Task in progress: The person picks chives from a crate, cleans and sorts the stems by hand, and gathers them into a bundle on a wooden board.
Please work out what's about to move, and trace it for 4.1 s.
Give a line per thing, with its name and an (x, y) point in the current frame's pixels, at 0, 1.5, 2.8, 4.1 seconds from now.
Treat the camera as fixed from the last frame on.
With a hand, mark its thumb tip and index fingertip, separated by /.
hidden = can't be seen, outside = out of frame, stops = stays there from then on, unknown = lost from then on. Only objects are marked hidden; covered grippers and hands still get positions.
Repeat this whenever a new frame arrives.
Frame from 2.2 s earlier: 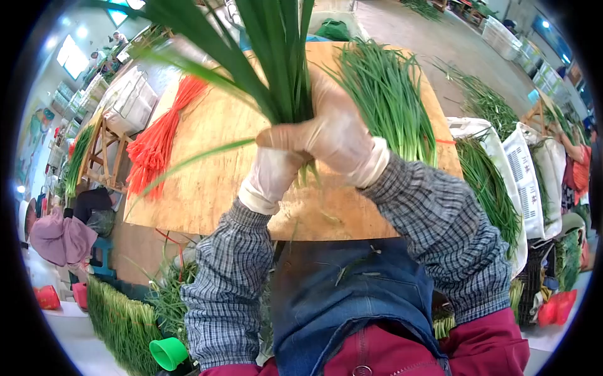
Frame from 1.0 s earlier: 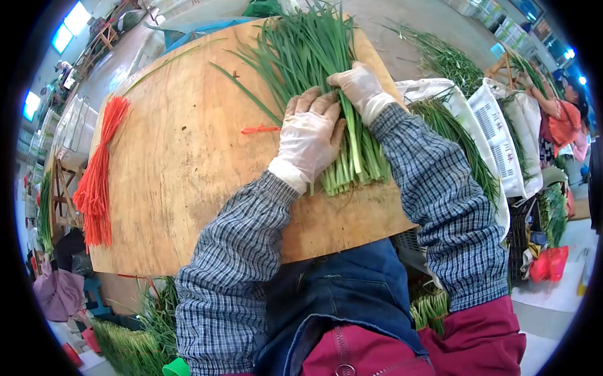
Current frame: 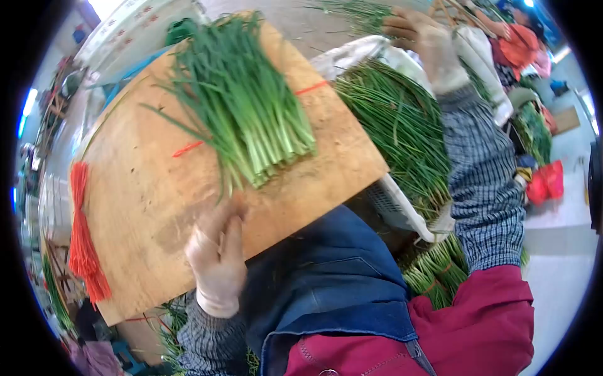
large bunch of untrimmed chives: hidden (375, 106) (395, 120) (143, 202)
left hand: (240, 223)/(239, 206) (349, 209)/(351, 202) (362, 241)/(417, 214) (163, 278)/(179, 263)
right hand: (406, 13)/(390, 12) (336, 98)/(339, 96) (327, 316)/(319, 327) (379, 73)/(377, 73)

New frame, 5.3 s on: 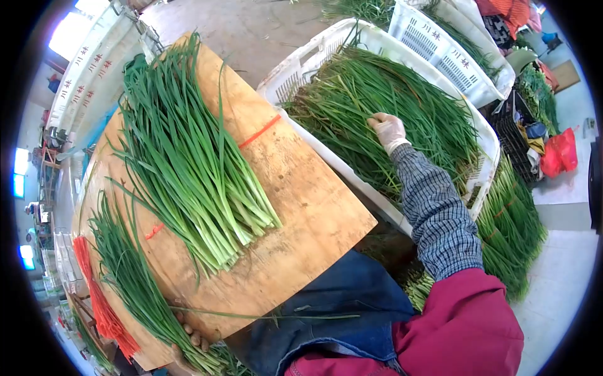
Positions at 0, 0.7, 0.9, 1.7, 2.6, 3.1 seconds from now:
large bunch of untrimmed chives: (139, 287) (132, 279) (132, 279) (129, 278) (131, 269) (136, 281)
handful of untrimmed chives: (377, 113) (352, 103) (353, 99) (360, 93) (362, 94) (402, 72)
left hand: (173, 344)/(182, 326) (175, 351)/(182, 328) (178, 348)/(184, 330) (175, 342)/(179, 326) (171, 338)/(177, 319) (165, 335)/(177, 310)
right hand: (369, 120)/(372, 117) (343, 110)/(356, 96) (348, 101)/(354, 97) (357, 89)/(356, 87) (354, 95)/(354, 96) (403, 75)/(394, 73)

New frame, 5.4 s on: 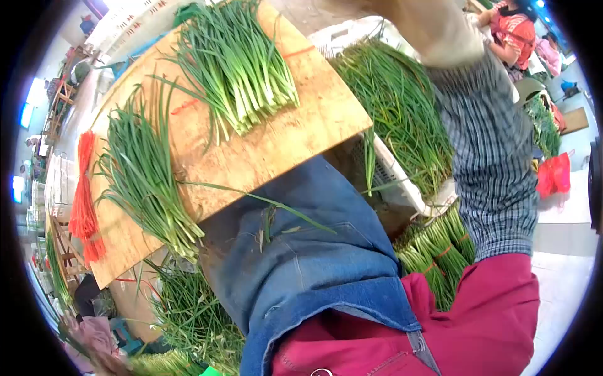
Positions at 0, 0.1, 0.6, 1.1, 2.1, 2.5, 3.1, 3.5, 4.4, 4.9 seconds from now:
single leafy chive stalk: (369, 160) (369, 160) (377, 149) (462, 113) (96, 267) (99, 266) (55, 190) (209, 63) hidden hidden
red plastic tie: hidden (139, 285) (139, 285) (139, 285) (139, 285) (139, 285) (139, 285) (139, 285) (144, 285) (80, 316)

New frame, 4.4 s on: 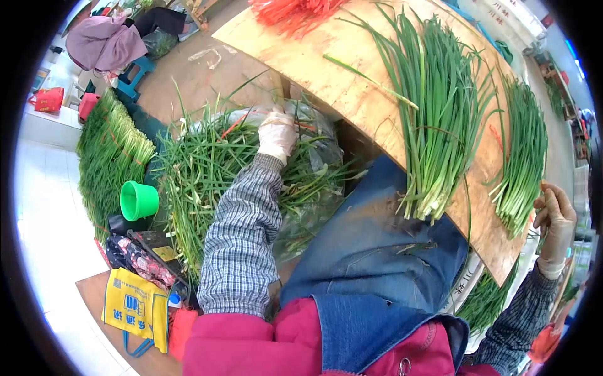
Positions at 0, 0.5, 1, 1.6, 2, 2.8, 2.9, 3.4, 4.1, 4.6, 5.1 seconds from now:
red plastic tie: (294, 122) (222, 24) hidden hidden hidden hidden hidden hidden hidden hidden hidden
small bunch of sorted chives: hidden hidden hidden hidden hidden (478, 153) (478, 154) (479, 157) (488, 158) (501, 160) (508, 166)
left hand: (287, 125)/(288, 120) outside outside (362, 93)/(373, 82) (388, 169)/(388, 157) (472, 168)/(468, 169) (476, 176)/(473, 177) (307, 178)/(296, 173) (381, 172)/(381, 177) (484, 191)/(473, 189) (333, 182)/(331, 200)
right hand: (550, 190)/(545, 185) (542, 189)/(536, 183) (525, 189)/(519, 184) (483, 168)/(480, 169) (480, 168)/(475, 173) (470, 171)/(461, 184) (462, 164)/(457, 179) (474, 167)/(470, 168) (487, 171)/(477, 168) (502, 179)/(491, 177) (504, 181)/(499, 179)

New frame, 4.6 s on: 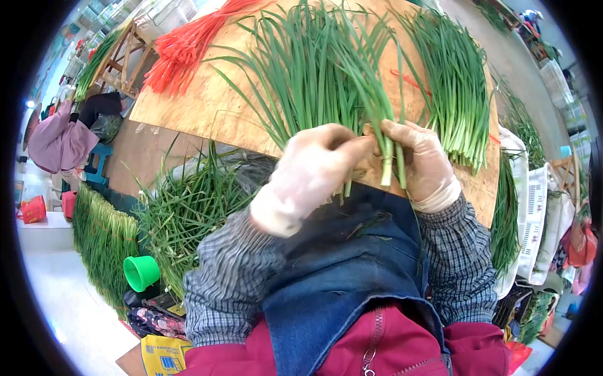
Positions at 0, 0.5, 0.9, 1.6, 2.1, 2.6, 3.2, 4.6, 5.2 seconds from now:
small bunch of sorted chives: (377, 103) (402, 103) (381, 105) (366, 113) (396, 103) (383, 116) (394, 117) (378, 107) (378, 104)
left hand: (358, 150)/(354, 152) (208, 208)/(216, 221) (356, 159)/(348, 152) (210, 247)/(214, 248) (369, 115)/(366, 105) (358, 132)/(369, 141) (384, 136)/(380, 142) (334, 161)/(318, 158) (325, 174)/(327, 164)
right hand: (389, 122)/(376, 127) (404, 122)/(399, 123) (376, 124)/(377, 125) (356, 146)/(358, 132) (390, 139)/(392, 114) (395, 147)/(374, 139) (394, 144)/(389, 146) (368, 125)/(360, 130) (366, 128)/(365, 127)

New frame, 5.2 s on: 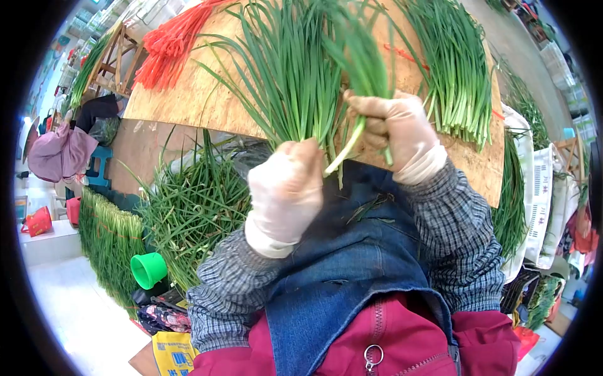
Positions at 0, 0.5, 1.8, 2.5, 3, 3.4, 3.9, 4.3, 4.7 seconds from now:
large bunch of untrimmed chives: (297, 85) (297, 85) (229, 69) (228, 78) stops
small bunch of sorted chives: (367, 75) (416, 77) (327, 69) (293, 67) (295, 89) (310, 86) (303, 78) (298, 77) (296, 76)
long chive leaf: hidden hidden hidden hidden hidden hidden (214, 85) (187, 183) hidden
left hand: (315, 152)/(315, 141) (169, 235)/(167, 227) (197, 78)/(199, 72) (144, 223)/(148, 222) (284, 126)/(292, 134) (284, 133)/(287, 136) (225, 127)/(228, 128) (160, 260)/(165, 258) (236, 153)/(225, 149)
right hand: (356, 100)/(356, 101) (413, 89)/(397, 95) (316, 85)/(309, 91) (283, 84)/(273, 92) (292, 111)/(293, 118) (310, 107)/(308, 115) (297, 104)/(287, 104) (288, 99)/(276, 104) (289, 99)/(283, 102)

